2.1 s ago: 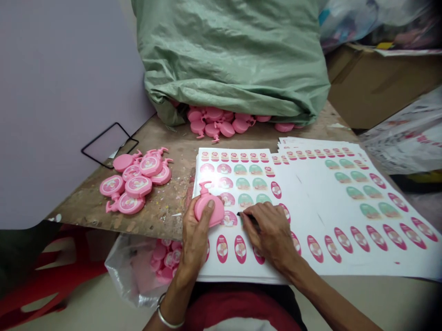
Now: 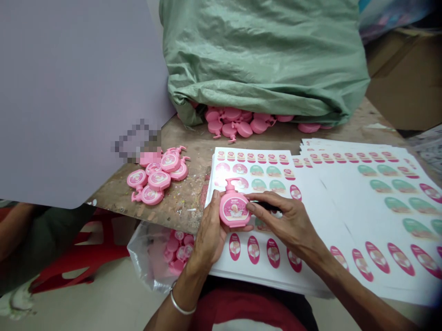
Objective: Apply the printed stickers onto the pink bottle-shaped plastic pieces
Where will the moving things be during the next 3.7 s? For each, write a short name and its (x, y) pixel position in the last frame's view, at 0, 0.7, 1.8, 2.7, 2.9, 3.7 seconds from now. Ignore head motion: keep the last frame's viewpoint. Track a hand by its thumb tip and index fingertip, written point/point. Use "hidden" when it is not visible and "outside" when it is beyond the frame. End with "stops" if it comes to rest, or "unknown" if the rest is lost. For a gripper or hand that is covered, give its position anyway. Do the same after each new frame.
black tweezers: (266, 206) (266, 204) (261, 202) (247, 130) (261, 121) (259, 196)
pink plastic bottle piece: (234, 208) (235, 208) (233, 207) (177, 179) (178, 180) (182, 186)
pink plastic bottle piece: hidden hidden hidden hidden (243, 127) (224, 205)
left hand: (220, 191)/(231, 186) (219, 191)/(230, 187) (242, 207)/(236, 192) (183, 182)/(177, 172) (195, 183)/(197, 180) (230, 192)/(230, 192)
right hand: (247, 205)/(244, 199) (248, 204)/(244, 199) (250, 200)/(255, 189) (243, 131)/(248, 126) (248, 127)/(252, 134) (255, 194)/(256, 197)

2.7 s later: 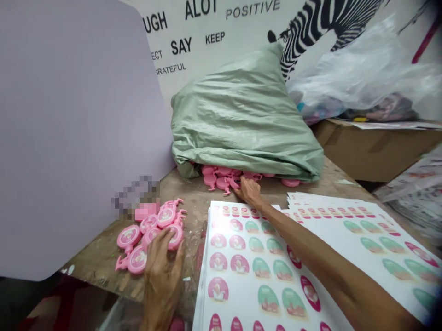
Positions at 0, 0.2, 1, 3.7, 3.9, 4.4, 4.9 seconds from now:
black tweezers: (239, 184) (250, 179) (258, 257) (253, 261) (248, 253) (244, 195) (246, 186)
pink plastic bottle piece: (173, 236) (174, 238) (178, 247) stops
pink plastic bottle piece: hidden (235, 184) (222, 272) hidden (221, 268) (175, 243) (170, 238)
pink plastic bottle piece: hidden hidden hidden hidden hidden (249, 179) (229, 189)
round pink sticker: (240, 265) (240, 265) (240, 265) (227, 269) (223, 268) hidden hidden
left hand: (180, 242)/(175, 229) (192, 244)/(194, 239) (227, 254)/(228, 253) unknown
right hand: (236, 185)/(240, 180) (239, 184)/(244, 189) (254, 255)/(255, 258) (234, 258)/(234, 257) (236, 255)/(240, 244) (238, 197)/(241, 195) (238, 186)/(248, 192)

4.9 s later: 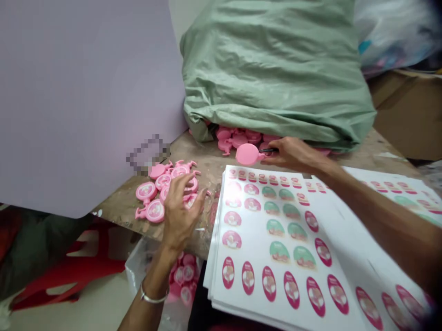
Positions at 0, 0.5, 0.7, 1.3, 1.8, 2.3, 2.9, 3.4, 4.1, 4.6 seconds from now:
black tweezers: (270, 150) (257, 223) (252, 232) (251, 235) (276, 211) (270, 211) (268, 211) (264, 206) (252, 144) (253, 169)
pink plastic bottle piece: (247, 154) (210, 220) (227, 211) (232, 210) (234, 210) (238, 212) (237, 212) (237, 212) (173, 186) (150, 183)
pink plastic bottle piece: hidden hidden hidden hidden hidden hidden hidden (245, 146) (241, 145) (236, 156)
round pink sticker: (231, 240) (231, 240) (231, 240) (231, 239) (244, 211) (240, 214) (239, 214) (239, 213) hidden hidden
left hand: (204, 190)/(197, 174) (223, 218)/(219, 207) (237, 208)/(233, 199) (242, 207)/(238, 200) (227, 195)/(238, 196) (227, 196)/(241, 196) (223, 194)/(241, 195) (245, 208)/(242, 198) (179, 175)/(173, 177) (200, 174)/(197, 167)
right hand: (262, 149)/(270, 157) (249, 218)/(250, 222) (247, 233)/(249, 236) (242, 234)/(248, 238) (258, 206)/(253, 203) (253, 209)/(248, 205) (250, 209)/(247, 205) (257, 202)/(256, 195) (243, 151)/(250, 143) (237, 150)/(241, 169)

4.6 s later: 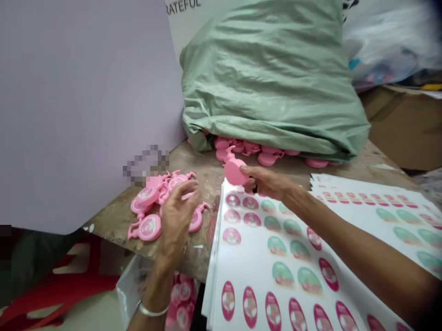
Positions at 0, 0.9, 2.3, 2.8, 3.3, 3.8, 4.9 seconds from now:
black tweezers: (253, 186) (251, 236) (285, 225) (286, 227) (283, 227) (282, 207) (277, 214)
pink plastic bottle piece: (236, 172) (234, 212) (245, 224) (251, 226) (249, 226) (255, 242) hidden
round pink sticker: (231, 236) (231, 236) (253, 226) (252, 228) (251, 228) (253, 240) hidden
left hand: (200, 193)/(196, 185) (244, 206)/(239, 202) (233, 200)/(247, 202) (238, 204)/(253, 205) (232, 202)/(253, 206) (268, 240)/(259, 218) (140, 186)/(151, 189)
right hand: (238, 167)/(241, 185) (248, 232)/(250, 238) (263, 220)/(257, 214) (265, 223)/(259, 215) (264, 221)/(258, 216) (258, 217)/(269, 190) (183, 242)/(179, 195)

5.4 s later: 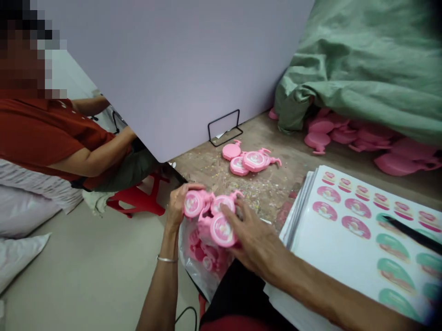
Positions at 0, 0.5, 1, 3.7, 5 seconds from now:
black tweezers: (414, 234) (414, 234) (414, 234) outside (430, 237)
small bunch of pink bottle pieces: (247, 159) (247, 159) (210, 211) hidden hidden
left hand: (187, 185)/(201, 189) (216, 144)/(220, 146) (198, 182)/(206, 183) (401, 143)/(390, 141) (384, 218)/(357, 212)
right hand: (232, 241)/(221, 205) (258, 179)/(265, 143) (222, 217)/(212, 191) outside (403, 228)/(397, 231)

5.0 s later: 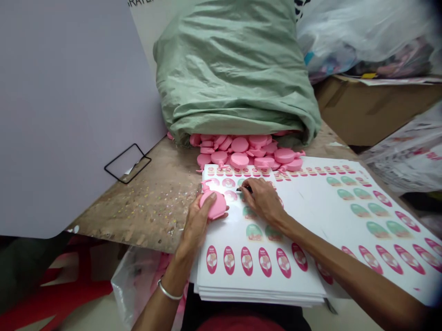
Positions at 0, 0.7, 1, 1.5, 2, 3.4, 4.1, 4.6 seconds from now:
black tweezers: (245, 189) (244, 188) (251, 184) (248, 194) (247, 194) (245, 196) (224, 189) (223, 188)
pink plastic bottle piece: (213, 205) (217, 202) (219, 204) (226, 207) (226, 207) (176, 179) stops
pink plastic bottle piece: hidden hidden hidden hidden hidden (221, 193) (203, 204) (204, 203)
round pink sticker: (231, 196) (229, 194) (231, 197) (227, 207) (227, 207) hidden hidden hidden
left hand: (218, 193)/(217, 193) (221, 193)/(220, 192) (208, 184)/(222, 189) (212, 185)/(231, 188) (211, 185)/(231, 189) (223, 180)/(225, 180) (207, 194)/(205, 189) (207, 194)/(207, 189)
right hand: (242, 189)/(243, 191) (237, 191)/(243, 193) (240, 189)/(237, 189) (235, 199)/(232, 198) (234, 199)/(231, 198) (242, 203)/(238, 185) (224, 189)/(225, 192) (219, 191)/(224, 193)

